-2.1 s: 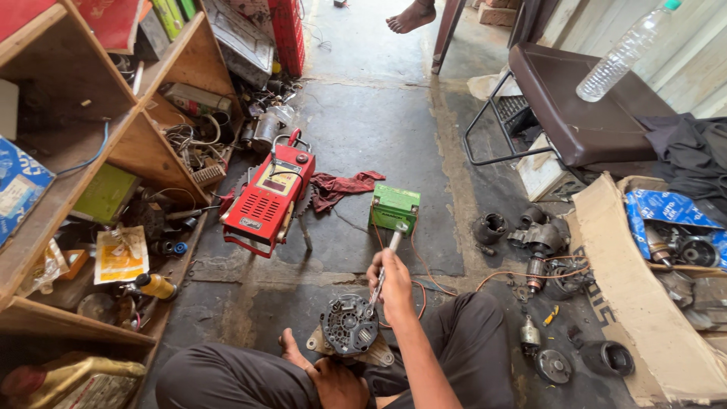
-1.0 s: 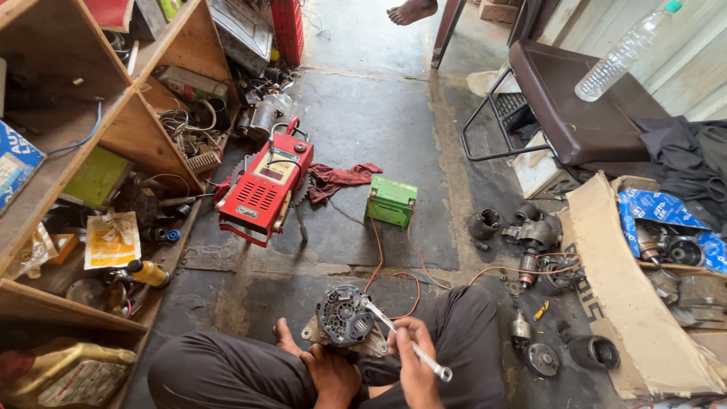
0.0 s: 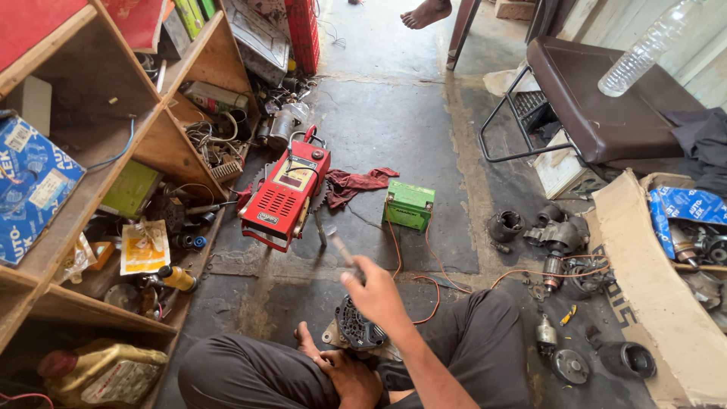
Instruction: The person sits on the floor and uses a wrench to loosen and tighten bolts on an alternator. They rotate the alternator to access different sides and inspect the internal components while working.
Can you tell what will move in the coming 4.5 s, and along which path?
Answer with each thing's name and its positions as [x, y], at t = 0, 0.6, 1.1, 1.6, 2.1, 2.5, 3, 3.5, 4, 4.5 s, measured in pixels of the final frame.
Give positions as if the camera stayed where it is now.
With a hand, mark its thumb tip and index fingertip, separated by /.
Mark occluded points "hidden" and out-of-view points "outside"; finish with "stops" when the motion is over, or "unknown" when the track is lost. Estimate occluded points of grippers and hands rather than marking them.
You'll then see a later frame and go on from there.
silver ring wrench: [350, 264] [377, 357] [427, 305] [368, 257] [350, 361] [430, 327] [394, 262] [328, 310] [423, 343] [372, 255]
alternator with black rear cover: [359, 325] [359, 325] [359, 325] [359, 325] [363, 313] [366, 322] [365, 322] [373, 315] [365, 326] [366, 325]
left hand: [364, 372]/[341, 362] [362, 370]/[346, 361] [372, 392]/[353, 376] [326, 358]/[312, 328] [347, 359]/[343, 333] [348, 362]/[330, 325] [348, 363]/[329, 325] [349, 366]/[330, 328] stops
right hand: [345, 276]/[350, 265] [365, 376]/[373, 360] [437, 301]/[437, 288] [366, 261]/[362, 246] [335, 365]/[353, 351] [447, 327]/[441, 320] [385, 242]/[397, 221] [318, 325]/[316, 303] [444, 359]/[438, 342] [369, 248]/[389, 220]

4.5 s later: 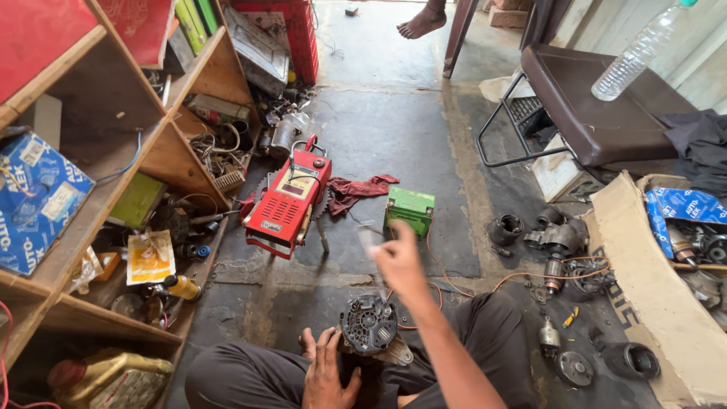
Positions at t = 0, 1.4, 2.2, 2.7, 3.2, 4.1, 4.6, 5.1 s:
silver ring wrench: [375, 257] [343, 268] [433, 277] [439, 247] [449, 265] [431, 273] [383, 246] [330, 280]
left hand: [357, 370]/[336, 330] [356, 360]/[334, 323] [185, 351]/[180, 339] outside outside outside [243, 402]/[304, 380] [231, 401]/[292, 377]
right hand: [371, 250]/[391, 221] [335, 279]/[337, 258] [460, 262]/[446, 259] [458, 232]/[445, 234] [467, 248]/[455, 250] [450, 258]/[441, 259] [376, 227]/[367, 221] [348, 292]/[355, 283]

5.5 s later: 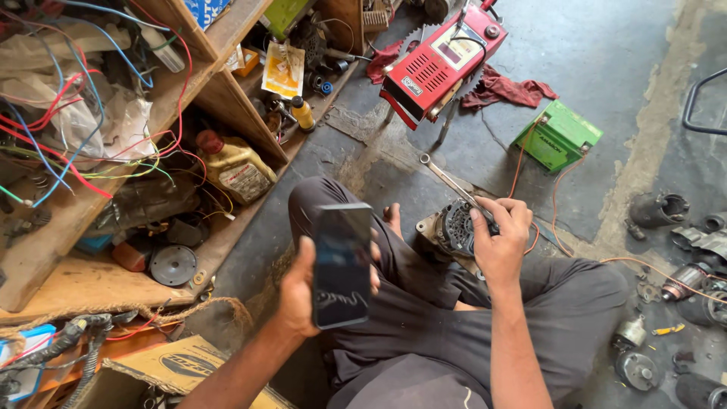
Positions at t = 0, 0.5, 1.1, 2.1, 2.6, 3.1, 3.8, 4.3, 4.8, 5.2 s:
silver ring wrench: [454, 187] [449, 257] [449, 270] [549, 252] [567, 259] [532, 267] [521, 266] [514, 260] [500, 261] [492, 256]
alternator with black rear cover: [457, 229] [457, 229] [457, 229] [457, 229] [457, 229] [481, 249] [483, 249] [484, 252] [491, 248] [485, 249]
black smartphone: [342, 265] [257, 215] [259, 218] [258, 293] [278, 290] stops
left hand: [302, 234]/[368, 234] [210, 202]/[268, 179] [214, 196]/[267, 185] [258, 262]/[242, 272] [411, 232]/[417, 218] [494, 244]/[498, 225] [505, 246]/[497, 216] [499, 247]/[500, 233] stops
right hand: [472, 212]/[478, 199] [475, 249]/[473, 234] [459, 258]/[472, 241] [551, 251]/[536, 243] [563, 257]/[543, 260] [530, 265]/[517, 268] [512, 261]/[506, 258] [501, 260]/[498, 254] [491, 263]/[488, 255] [489, 259]/[484, 253]

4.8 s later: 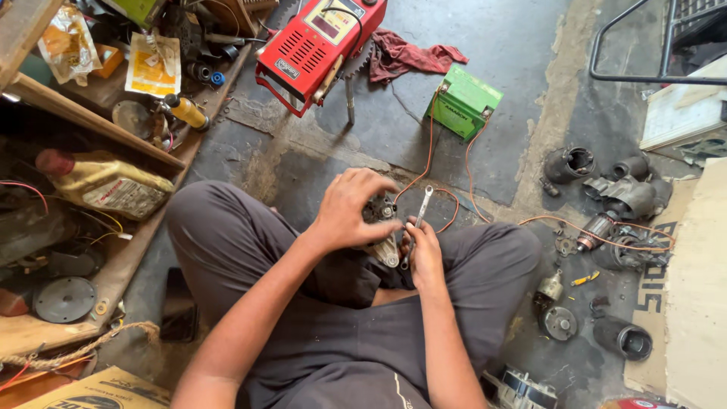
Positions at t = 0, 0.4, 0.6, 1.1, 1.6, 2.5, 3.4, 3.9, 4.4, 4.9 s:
silver ring wrench: [418, 223] [411, 219] [414, 220] [413, 215] [414, 212] [420, 196] [445, 214] [453, 200] [444, 237] [447, 238]
alternator with black rear cover: [381, 222] [375, 224] [371, 224] [368, 223] [364, 219] [326, 201] [326, 201] [326, 201] [326, 201] [366, 212]
left hand: [392, 224]/[388, 195] [389, 221]/[386, 200] [380, 221]/[389, 206] [383, 216]/[381, 201] [373, 218]/[384, 191] [301, 251]/[293, 232] [315, 242]/[299, 218] [325, 228]/[307, 201] [346, 199]/[328, 171] [364, 212]/[365, 177]
right hand: [410, 227]/[408, 219] [408, 223]/[404, 217] [409, 221]/[406, 216] [414, 218]/[407, 215] [413, 219]/[406, 213] [414, 208]/[410, 201] [464, 213]/[444, 208] [469, 190]/[451, 196] [455, 239]/[445, 231] [473, 236]/[447, 233]

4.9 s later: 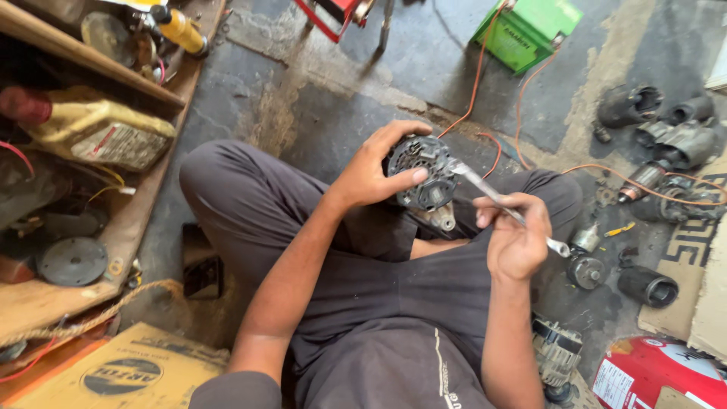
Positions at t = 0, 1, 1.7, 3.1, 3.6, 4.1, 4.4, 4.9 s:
silver ring wrench: [508, 208] [525, 190] [518, 172] [543, 255] [471, 240] [452, 218] [472, 213] [508, 210]
alternator with black rear cover: [420, 175] [422, 171] [420, 175] [424, 171] [400, 158] [402, 155] [417, 169] [432, 170]
left hand: [421, 176]/[423, 132] [407, 169]/[428, 129] [405, 179]/[428, 132] [424, 210]/[409, 117] [394, 165]/[374, 126] [405, 168]/[377, 130] [411, 163]/[387, 142] [456, 155]/[444, 135]
right hand: [542, 209]/[509, 203] [566, 178]/[525, 188] [563, 145]/[518, 172] [648, 257]/[558, 273] [454, 217]/[451, 208] [430, 191]/[444, 179] [442, 184]/[448, 178] [507, 175]/[478, 165]

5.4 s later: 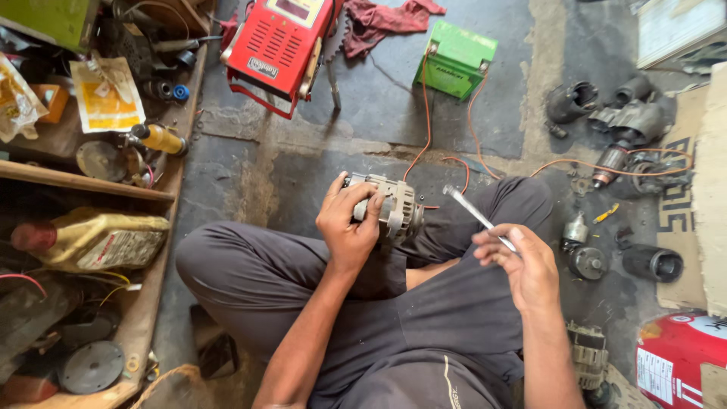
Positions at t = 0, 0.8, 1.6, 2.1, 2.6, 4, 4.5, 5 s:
silver ring wrench: [485, 222] [457, 213] [439, 171] stops
alternator with black rear cover: [384, 208] [398, 211] [401, 212] [397, 218] [388, 228] [392, 224] stops
left hand: [381, 192]/[374, 189] [389, 180]/[382, 174] [394, 177]/[389, 174] [381, 187]/[384, 190] [342, 188]/[373, 181] [343, 174]/[370, 177] unknown
right hand: [518, 232]/[494, 233] [472, 242]/[475, 230] [418, 243]/[435, 210] [435, 228]/[427, 242] [409, 265]/[422, 241] [407, 264]/[430, 226] [410, 263]/[435, 232] [432, 257]/[449, 230]

